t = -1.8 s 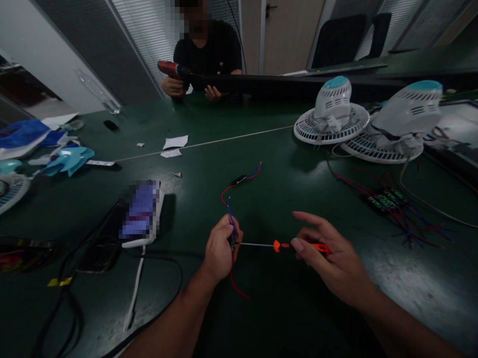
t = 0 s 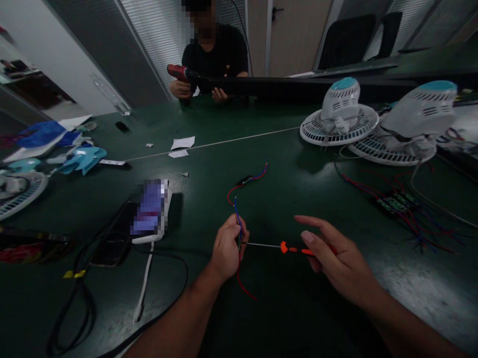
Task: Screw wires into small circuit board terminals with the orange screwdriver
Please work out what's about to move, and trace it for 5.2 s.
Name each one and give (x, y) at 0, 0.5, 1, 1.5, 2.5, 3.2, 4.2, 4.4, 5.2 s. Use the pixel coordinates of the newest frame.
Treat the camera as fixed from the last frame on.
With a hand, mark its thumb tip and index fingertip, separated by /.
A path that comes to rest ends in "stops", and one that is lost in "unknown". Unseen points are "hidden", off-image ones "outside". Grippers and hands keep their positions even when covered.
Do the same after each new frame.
right hand: (304, 232)/(294, 220) (300, 239)/(297, 217) (303, 239)/(297, 218) (301, 240)/(294, 219) (305, 236)/(295, 215) (300, 241)/(298, 216) stops

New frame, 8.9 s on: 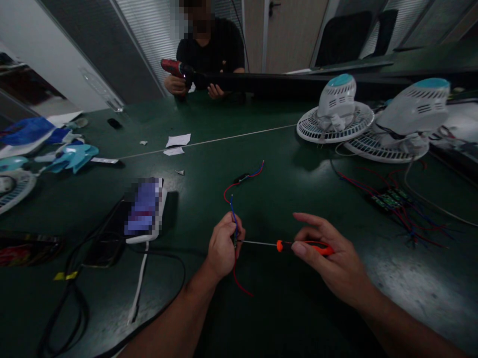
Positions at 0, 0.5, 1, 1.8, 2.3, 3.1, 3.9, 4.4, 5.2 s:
right hand: (295, 240)/(292, 217) (297, 234)/(293, 215) (296, 238)/(294, 216) (296, 235)/(293, 214) (295, 237)/(294, 212) (296, 235)/(295, 212) (307, 227)/(291, 216) (296, 236)/(292, 214) (298, 229)/(288, 220)

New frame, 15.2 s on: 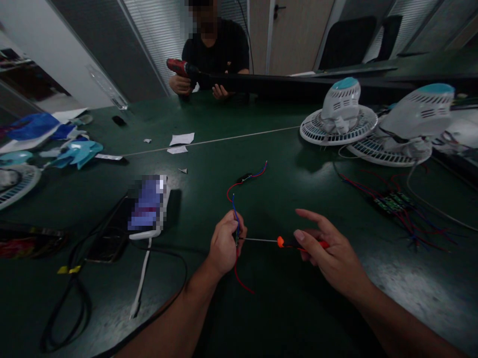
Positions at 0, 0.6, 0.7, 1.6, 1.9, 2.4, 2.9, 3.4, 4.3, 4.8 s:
right hand: (296, 231)/(294, 213) (299, 231)/(298, 213) (308, 226)/(294, 216) (297, 236)/(296, 214) (305, 229)/(290, 216) (296, 236)/(292, 216) (303, 233)/(290, 219) (294, 237)/(291, 217) stops

